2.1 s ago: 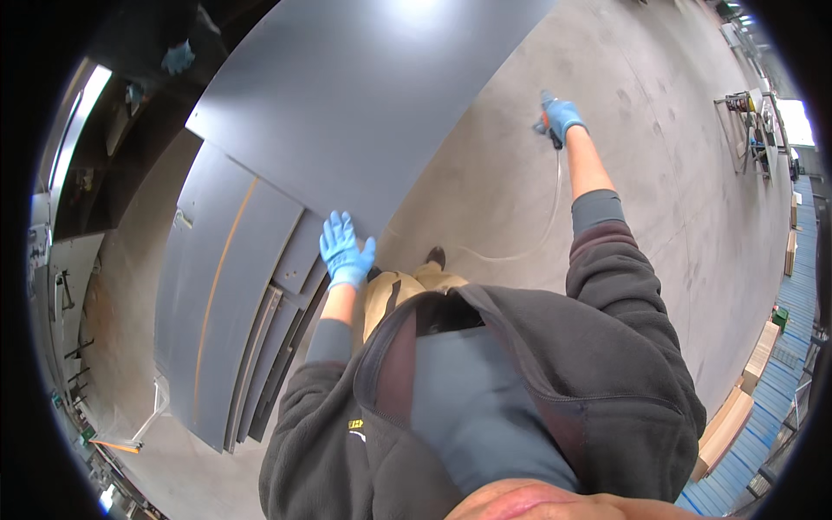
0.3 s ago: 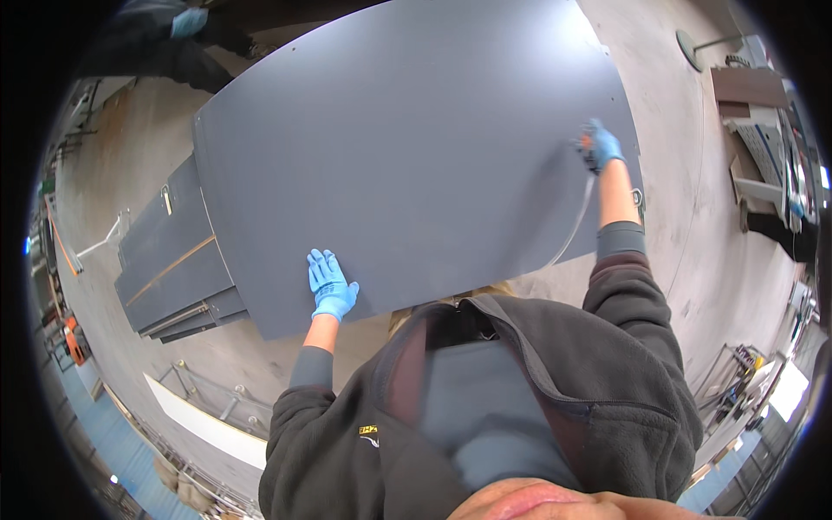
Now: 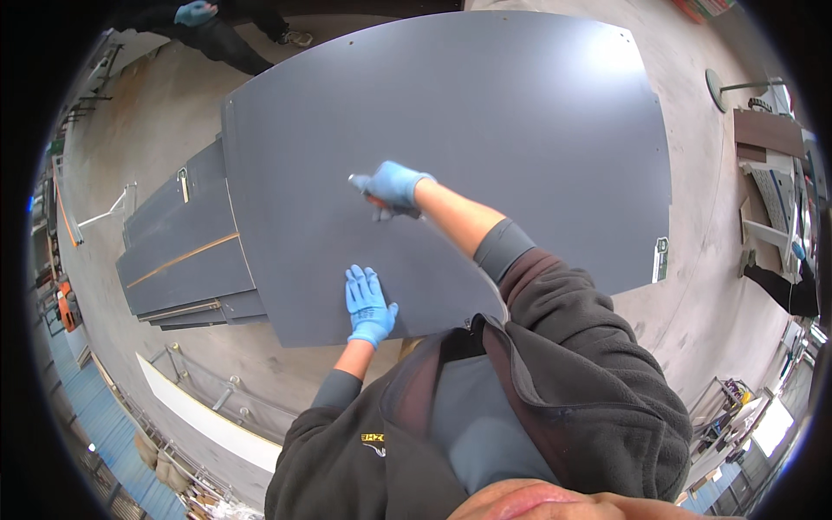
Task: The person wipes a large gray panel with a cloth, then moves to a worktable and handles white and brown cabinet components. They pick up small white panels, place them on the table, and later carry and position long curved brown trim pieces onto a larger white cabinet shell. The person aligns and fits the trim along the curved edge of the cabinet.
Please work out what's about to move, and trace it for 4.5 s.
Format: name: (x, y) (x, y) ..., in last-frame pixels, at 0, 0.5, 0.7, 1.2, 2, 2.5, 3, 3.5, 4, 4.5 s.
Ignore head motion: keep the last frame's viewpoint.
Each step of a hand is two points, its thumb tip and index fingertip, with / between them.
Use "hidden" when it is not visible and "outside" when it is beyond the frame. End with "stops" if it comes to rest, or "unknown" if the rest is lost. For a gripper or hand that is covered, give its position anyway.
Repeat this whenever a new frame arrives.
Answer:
air blow gun with orange trigger and clear hose: (372, 194) (499, 83) (299, 138) (258, 125) (335, 253) (313, 269) (215, 273) (203, 232) (150, 276) (133, 253)
left hand: (395, 306)/(367, 269) (404, 307)/(378, 271) (406, 307)/(380, 270) (410, 305)/(388, 270) (407, 299)/(383, 266) (381, 304)/(400, 300) (250, 369)/(260, 361) (191, 350)/(196, 344) (149, 323)/(148, 322) (141, 299)/(144, 295)
right hand: (366, 175)/(391, 199) (490, 62)/(490, 72) (291, 133)/(311, 147) (250, 134)/(265, 133) (316, 246)/(343, 251) (291, 248)/(300, 266) (205, 268)/(209, 278) (193, 220)/(193, 228) (143, 269)/(148, 273) (127, 246)/(130, 253)

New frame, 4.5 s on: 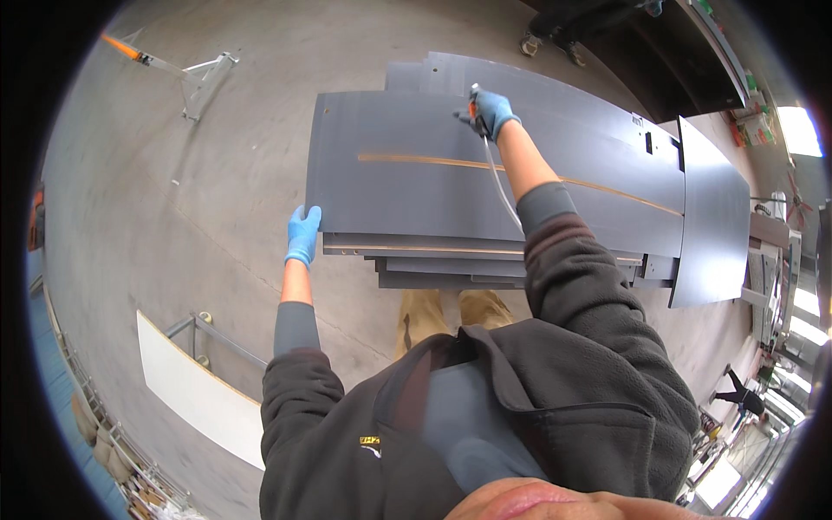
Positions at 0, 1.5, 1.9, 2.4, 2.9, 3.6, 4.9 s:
air blow gun with orange trigger and clear hose: (477, 110) (669, 368) (716, 392) (731, 406) (723, 439) (747, 370) hidden
left hand: (317, 207)/(313, 203) (612, 335)/(618, 314) (641, 324)/(638, 309) (683, 399)/(683, 398) (707, 402)/(702, 403) (750, 370)/(745, 373) (804, 244)/(806, 245)
right hand: (464, 90)/(459, 104) (672, 350)/(672, 347) (719, 385)/(718, 381) (735, 405)/(734, 399) (727, 441)/(726, 439) (695, 405)/(688, 402) (750, 313)/(746, 313)

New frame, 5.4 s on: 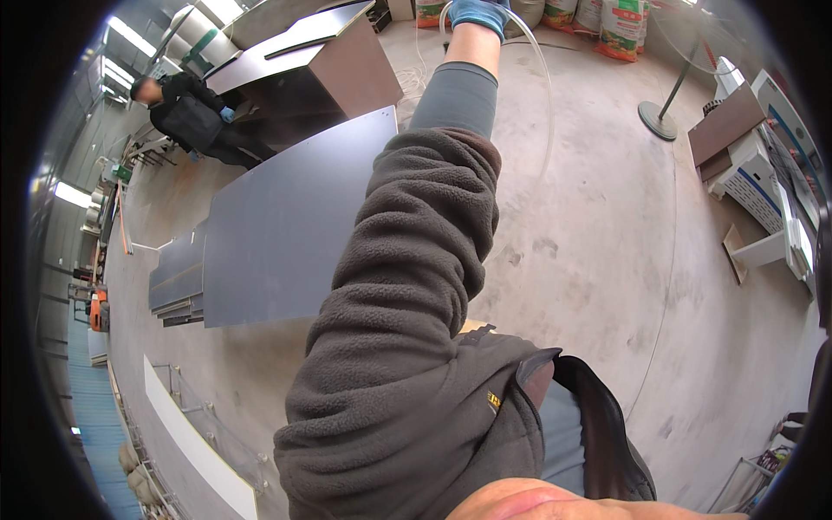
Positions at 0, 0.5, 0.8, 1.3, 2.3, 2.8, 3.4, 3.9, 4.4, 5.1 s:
air blow gun with orange trigger and clear hose: (446, 48) (434, 48) (410, 56) (400, 16) hidden hidden hidden hidden hidden hidden
left hand: outside outside (427, 1)/outside (424, 13)/(429, 7) (384, 41)/(395, 42) (459, 86)/(458, 79) (611, 321)/(604, 322) (682, 364)/(679, 358) (719, 476)/(719, 470) (699, 504)/(699, 498)
right hand: (574, 381)/(577, 383) (585, 329)/(585, 334) (585, 322)/(585, 328) (583, 330)/(581, 337) (495, 267)/(491, 271) (576, 109)/(577, 95) (579, 487)/(572, 486) (624, 473)/(617, 471) (624, 513)/(615, 512) outside

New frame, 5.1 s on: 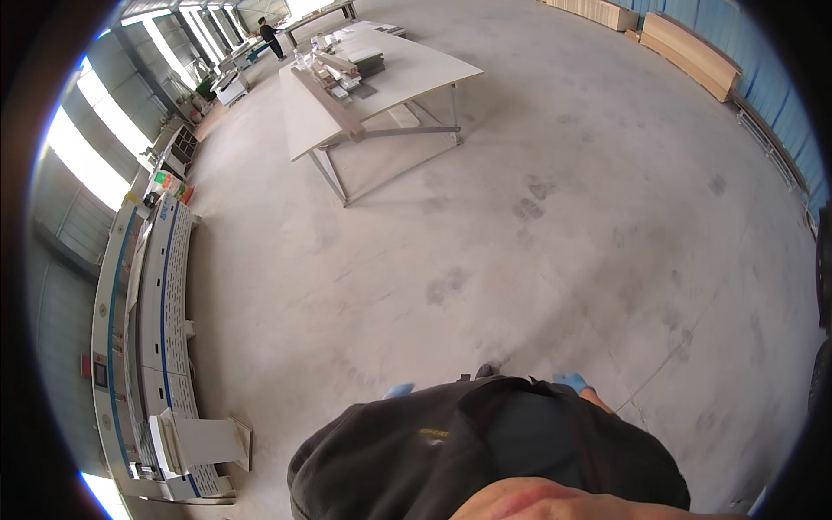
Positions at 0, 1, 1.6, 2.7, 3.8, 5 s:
left hand: (420, 386)/(415, 385) (479, 177)/(476, 182) (520, 84)/(516, 91) (480, 54)/(481, 59) (432, 39)/(432, 43) (373, 66)/(373, 74)
right hand: (555, 378)/(558, 383) (560, 152)/(563, 160) (573, 122)/(577, 128) (530, 69)/(533, 72) (463, 42)/(466, 44) (366, 52)/(366, 58)

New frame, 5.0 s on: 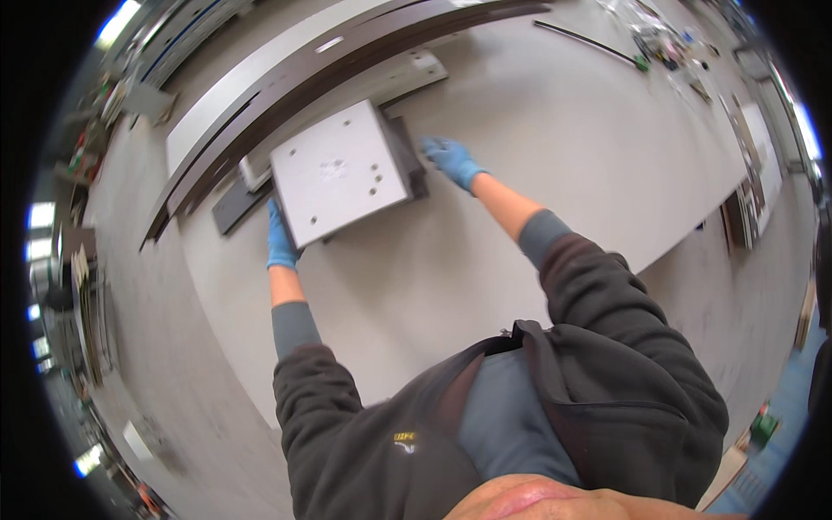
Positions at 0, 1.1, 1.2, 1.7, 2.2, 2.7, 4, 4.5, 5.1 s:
stack of small square panels with white drilled top: (337, 174) (361, 185) (362, 184) (370, 177) (380, 181) stops
left hand: (272, 200)/(295, 193) (304, 190)/(321, 186) (307, 186)/(325, 183) (316, 172)/(336, 172) (310, 186)/(329, 191) (328, 197)/(338, 197) stops
right hand: (420, 139)/(421, 143) (416, 143)/(420, 169) (419, 142)/(422, 169) (430, 144)/(423, 166) (447, 153)/(438, 168) (437, 151)/(429, 163) (423, 176)/(429, 162) stops

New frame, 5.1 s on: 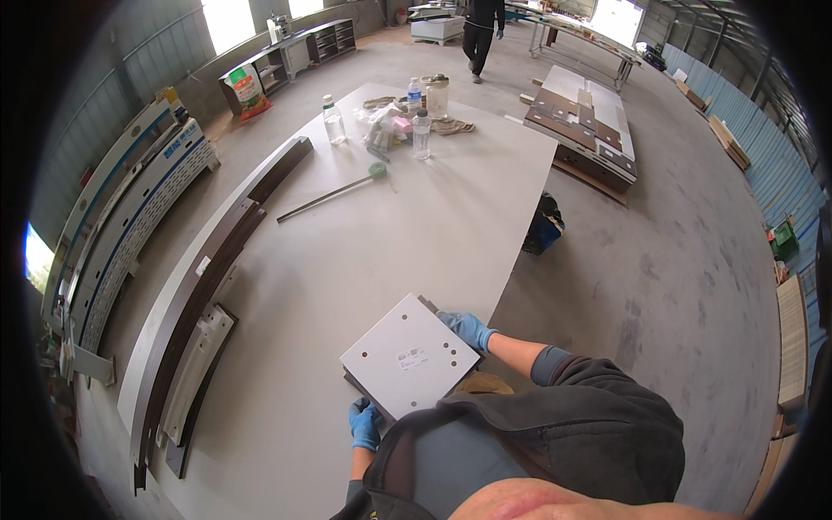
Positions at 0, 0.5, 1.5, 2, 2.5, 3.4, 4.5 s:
left hand: (371, 399)/(367, 396) (371, 400)/(367, 396) (372, 399)/(368, 395) (372, 398)/(369, 394) (372, 395)/(370, 393) (362, 440)/(351, 445) (405, 449)/(368, 461)
right hand: (442, 333)/(434, 328) (442, 333)/(432, 327) (443, 330)/(435, 326) (438, 314)/(435, 328) (437, 311)/(435, 325) (431, 312)/(433, 325) (439, 293)/(438, 297)

